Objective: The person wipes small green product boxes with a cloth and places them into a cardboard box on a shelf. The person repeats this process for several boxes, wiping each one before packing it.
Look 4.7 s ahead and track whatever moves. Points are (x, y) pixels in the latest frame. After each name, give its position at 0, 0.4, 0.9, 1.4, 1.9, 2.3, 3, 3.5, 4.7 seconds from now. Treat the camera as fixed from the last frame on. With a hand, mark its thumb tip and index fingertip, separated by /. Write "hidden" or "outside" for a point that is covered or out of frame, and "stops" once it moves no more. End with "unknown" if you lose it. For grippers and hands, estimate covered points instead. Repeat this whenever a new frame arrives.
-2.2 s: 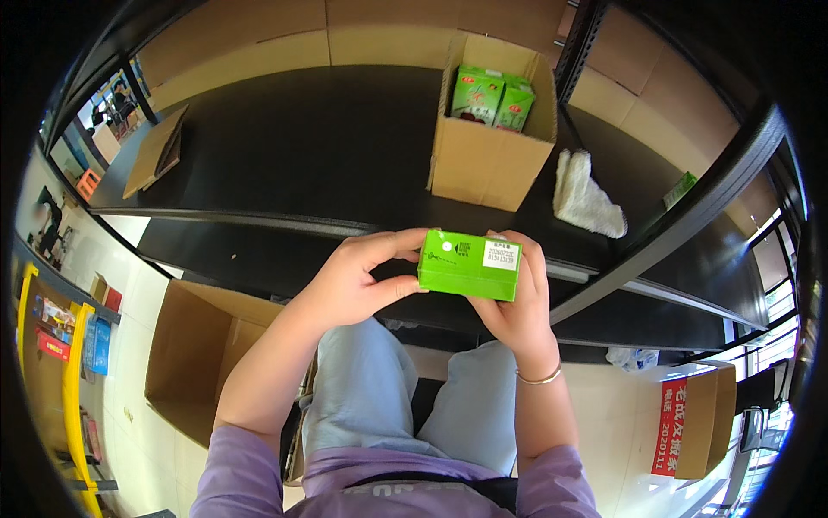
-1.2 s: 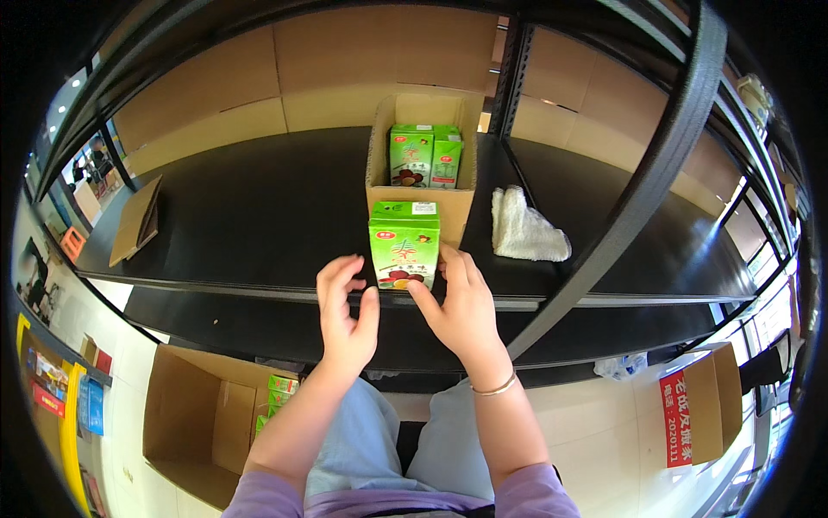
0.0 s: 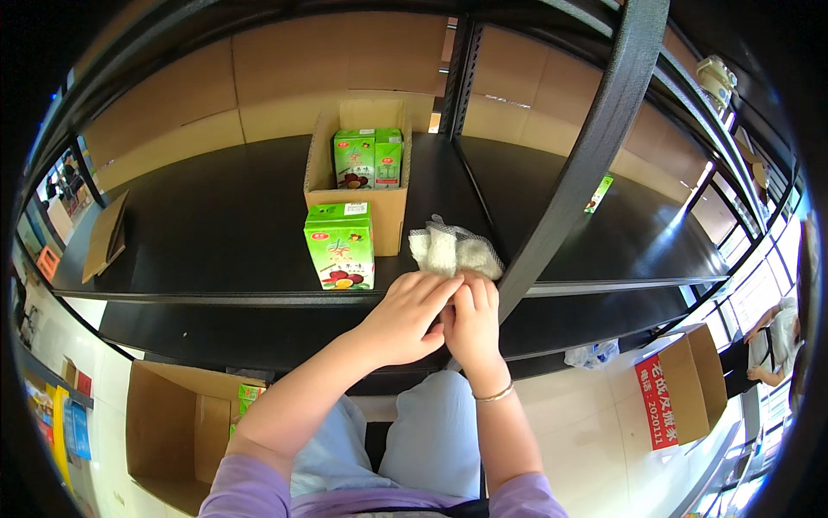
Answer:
green juice carton: (340, 246) (340, 246) (340, 246) (340, 246) (347, 243) (355, 266) (333, 389) (332, 387) (325, 372)
white cleaning cloth: (453, 253) (450, 312) (395, 393) (492, 257) (409, 246) (416, 265) (399, 362) (394, 342) (366, 335)
left hand: (439, 326)/(460, 280) (441, 347)/(437, 322) (412, 376)/(385, 355) (318, 272)/(306, 250) (345, 275)/(320, 236) (350, 305)/(326, 258) (353, 424)/(334, 356) (347, 419)/(340, 350) (346, 408)/(346, 346)
right hand: (449, 303)/(453, 282) (457, 344)/(469, 321) (410, 400)/(407, 370) (485, 257)/(510, 236) (368, 271)/(404, 231) (369, 294)/(394, 252) (360, 400)/(376, 357) (374, 387)/(379, 340) (362, 364)/(353, 334)

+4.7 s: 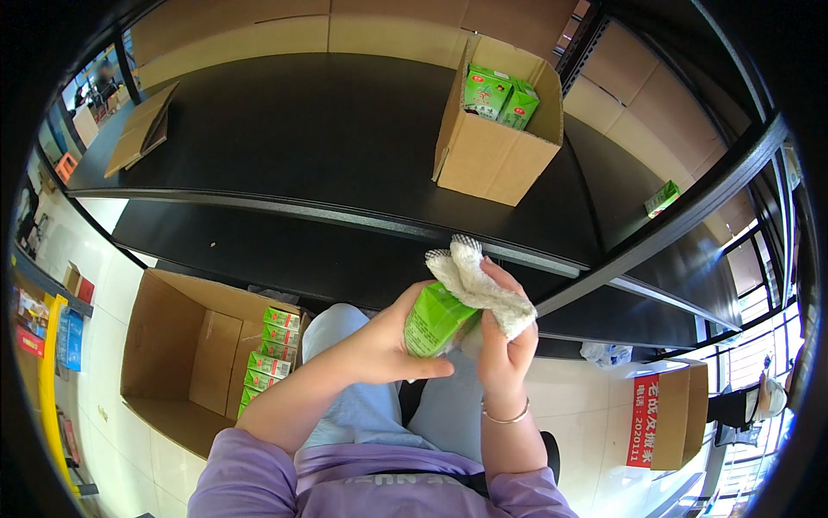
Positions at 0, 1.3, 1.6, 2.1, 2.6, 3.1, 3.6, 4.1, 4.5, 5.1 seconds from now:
green juice carton: (440, 319) (416, 320) (420, 323) (417, 319) (411, 305) (402, 310) (414, 340) (420, 341) (405, 340) (392, 314)
white cleaning cloth: (481, 285) (464, 315) (477, 300) (464, 300) (412, 364) (415, 376) (463, 318) (454, 317) (417, 319) (404, 383)
left hand: (446, 362)/(450, 292) (372, 264)/(436, 277) (392, 292)/(440, 289) (388, 269)/(428, 270) (366, 248)/(431, 271) (355, 245)/(428, 267) (384, 265)/(440, 282) (391, 279)/(428, 281) (381, 269)/(438, 276) (339, 242)/(417, 265)
right hand: (477, 316)/(478, 281) (467, 345)/(455, 323) (472, 333)/(467, 298) (457, 331)/(452, 297) (413, 404)/(399, 388) (417, 414)/(409, 392) (449, 348)/(451, 312) (444, 349)/(443, 312) (422, 359)/(407, 322) (414, 422)/(394, 406)

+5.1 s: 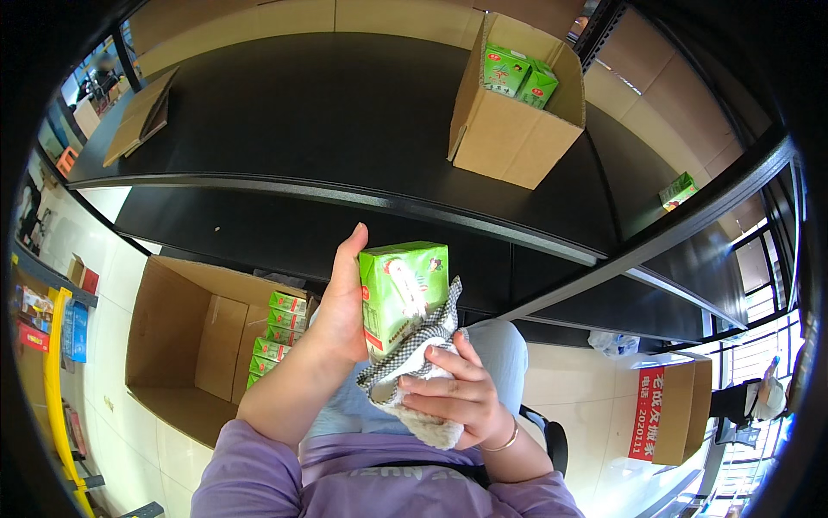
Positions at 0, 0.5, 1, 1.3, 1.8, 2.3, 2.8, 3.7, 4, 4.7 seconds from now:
green juice carton: (405, 300) (407, 304) (420, 323) (422, 328) (398, 298) (394, 298) (398, 301) (412, 333) (419, 348) (463, 307)
white cleaning cloth: (417, 373) (426, 354) (483, 307) (485, 301) (429, 356) (413, 381) (421, 382) (469, 341) (464, 345) (500, 322)
left hand: (349, 224)/(432, 249) (356, 231)/(436, 252) (384, 235)/(444, 262) (382, 239)/(443, 258) (355, 231)/(420, 248) (363, 229)/(406, 245) (368, 231)/(412, 249) (360, 251)/(425, 272) (377, 258)/(451, 290) (447, 326)/(447, 248)
right hand: (426, 414)/(406, 398) (432, 390)/(420, 362) (472, 337)/(479, 288) (470, 333)/(486, 279) (420, 399)/(424, 365) (399, 397)/(383, 392) (413, 401)/(411, 397) (435, 371)/(443, 317) (432, 388)/(428, 315) (467, 339)/(471, 282)

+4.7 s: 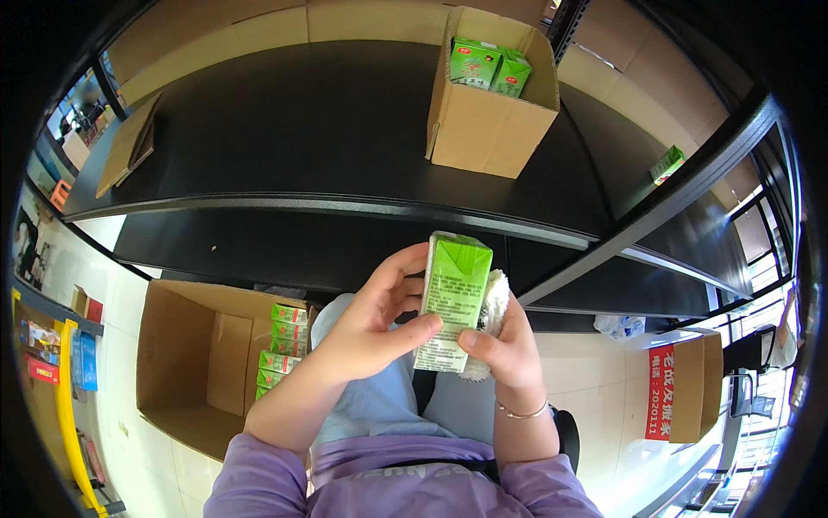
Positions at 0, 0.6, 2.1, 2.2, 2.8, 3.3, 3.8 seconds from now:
green juice carton: (453, 303) (453, 301) (434, 299) (437, 294) (435, 289) (435, 306) (431, 320)
white cleaning cloth: (492, 315) (492, 309) (474, 316) (475, 316) (471, 324) (496, 329) (497, 337)
right hand: (458, 335)/(460, 277) (470, 316)/(460, 274) (440, 335)/(451, 287) (438, 337)/(455, 286) (426, 339)/(466, 283) (459, 337)/(478, 280) (457, 350)/(472, 291)

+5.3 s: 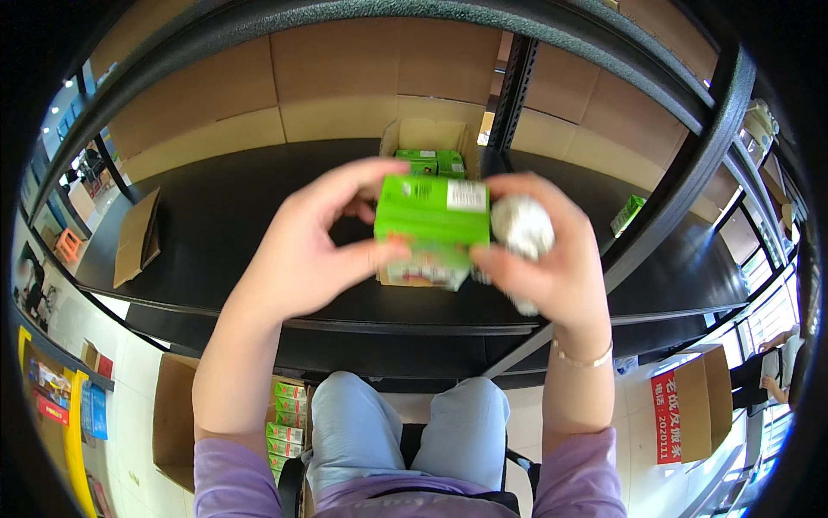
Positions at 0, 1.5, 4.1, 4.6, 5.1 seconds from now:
green juice carton: (432, 227) (411, 201) (410, 194) stops
white cleaning cloth: (521, 231) (428, 175) (504, 249) stops
left hand: (404, 256)/(400, 169) (391, 199)/(387, 169) unknown
right hand: (478, 257)/(490, 197) (437, 196)/(451, 183) unknown

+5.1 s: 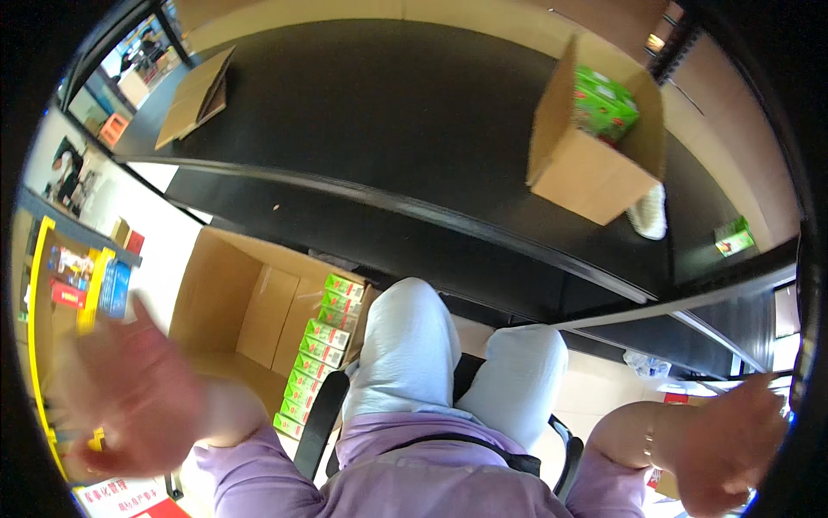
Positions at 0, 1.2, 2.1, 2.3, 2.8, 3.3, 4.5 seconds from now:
green juice carton: (326, 334) (333, 330) (332, 313) (346, 312) (422, 320) (534, 305) (552, 183)
left hand: (106, 466)/(128, 400) (330, 321)/(325, 336) (321, 320)/(318, 289) (335, 322)/(333, 286) (402, 351)/(414, 319) (501, 327)/(534, 306) (533, 196)/(524, 155)
right hand: (714, 478)/(732, 452) (340, 343)/(339, 323) (341, 326)/(347, 299) (357, 330)/(362, 296) (426, 353)/(443, 306) (521, 324)/(559, 282) (552, 221)/(589, 189)

